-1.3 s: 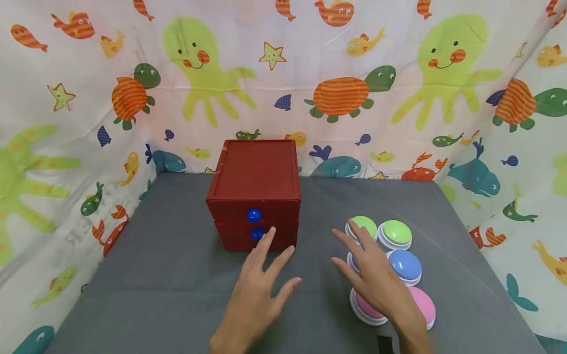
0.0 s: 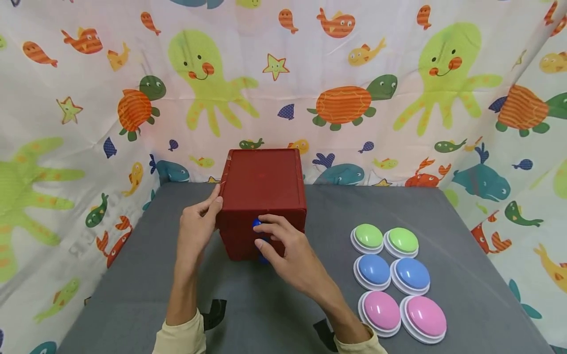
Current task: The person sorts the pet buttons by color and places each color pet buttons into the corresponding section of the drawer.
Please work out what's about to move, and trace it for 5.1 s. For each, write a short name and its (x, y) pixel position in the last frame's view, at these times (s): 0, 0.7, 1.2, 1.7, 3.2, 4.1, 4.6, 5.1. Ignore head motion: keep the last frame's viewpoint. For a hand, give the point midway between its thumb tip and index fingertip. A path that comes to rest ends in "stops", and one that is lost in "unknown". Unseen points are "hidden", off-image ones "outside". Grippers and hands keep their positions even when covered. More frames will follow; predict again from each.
red drawer with blue knob: (261, 220) (258, 237) (258, 252) (265, 259) stops
green pet button: (368, 238) (368, 238) (368, 238) (368, 238) (363, 236) (356, 215) (302, 214) (235, 233)
right hand: (257, 235) (256, 263) (256, 290) (304, 272) (357, 238) (349, 212) (298, 209) (234, 231)

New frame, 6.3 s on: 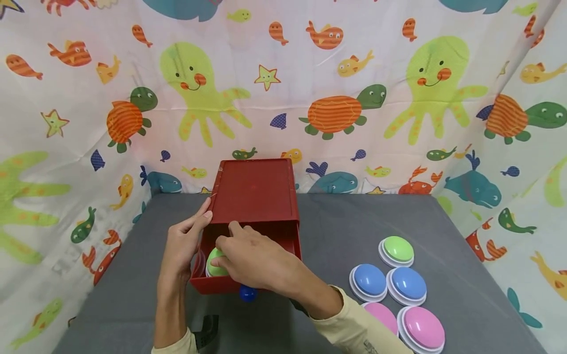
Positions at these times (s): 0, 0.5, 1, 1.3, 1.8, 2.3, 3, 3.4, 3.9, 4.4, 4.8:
green pet button: (397, 251) (397, 251) (397, 251) (397, 251) (391, 247) (389, 246) (369, 227) (328, 226) (258, 237) (253, 249) (252, 256)
right hand: (220, 261) (264, 224) (363, 222) (380, 239) (387, 249) (386, 246) (369, 227) (341, 224) (277, 238) (263, 251) (266, 258)

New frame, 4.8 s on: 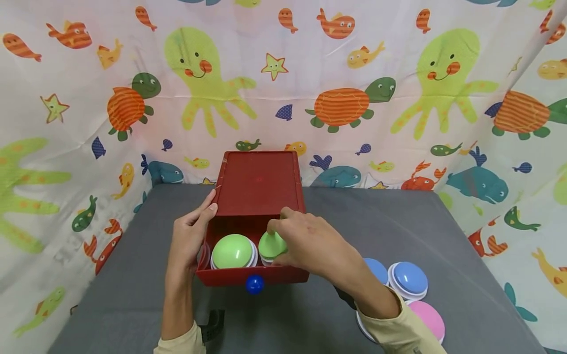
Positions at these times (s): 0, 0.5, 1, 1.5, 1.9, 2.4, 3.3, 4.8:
red drawer with blue knob: (253, 273) (253, 273) (253, 273) (257, 272) (255, 269) (256, 244) (254, 222) (258, 224)
green pet button: (272, 247) (272, 252) (276, 251) (292, 242) (292, 242) (292, 242) hidden hidden
right hand: (274, 250) (280, 249) (281, 246) (260, 286) (253, 285) (255, 259) (255, 234) (255, 255)

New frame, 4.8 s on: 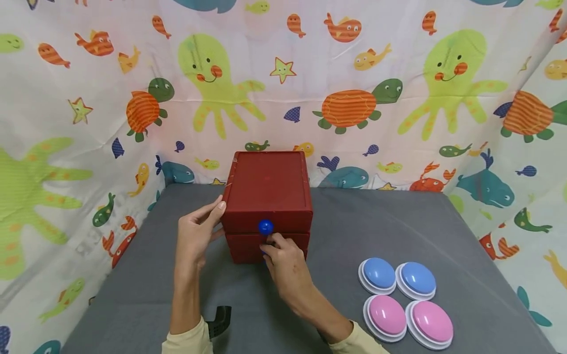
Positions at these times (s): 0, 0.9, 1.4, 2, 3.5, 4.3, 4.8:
red drawer with blue knob: (255, 242) (265, 268) stops
blue pet button: (377, 274) (377, 274) (377, 274) (377, 274) (368, 268) (291, 261) (243, 254)
right hand: (264, 251) (260, 293) (258, 300) (316, 255) (363, 264) (282, 262) (238, 257)

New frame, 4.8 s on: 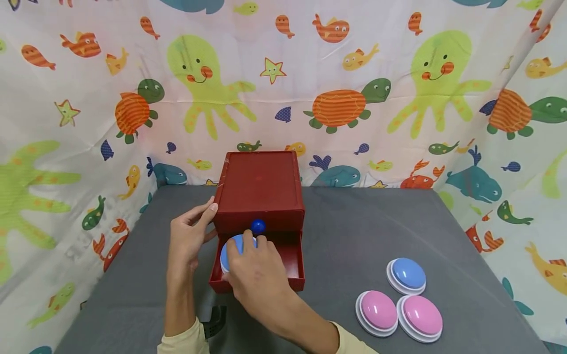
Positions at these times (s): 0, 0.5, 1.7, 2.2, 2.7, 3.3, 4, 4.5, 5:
blue pet button: (235, 254) (227, 263) (240, 265) stops
blue pet button: (407, 275) (407, 275) hidden (398, 272) (398, 269) (374, 250) (289, 250) (274, 259) (271, 262)
right hand: (230, 257) (229, 262) (377, 264) (394, 274) (393, 267) (369, 251) (283, 253) (274, 260) (271, 256)

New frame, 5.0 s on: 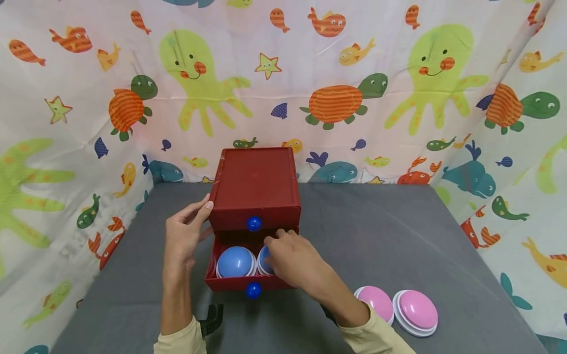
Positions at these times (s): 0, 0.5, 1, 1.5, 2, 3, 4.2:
red drawer with blue knob: (253, 281) (254, 280) (243, 276) (253, 246) (248, 232) (257, 235) (257, 235)
red drawer with blue knob: hidden hidden hidden hidden (242, 249) (257, 259) (258, 275)
blue pet button: (267, 261) (275, 246) (275, 246) (275, 246) hidden hidden hidden
right hand: (267, 254) (243, 306) (243, 293) (255, 258) (261, 249) (254, 283) (268, 300)

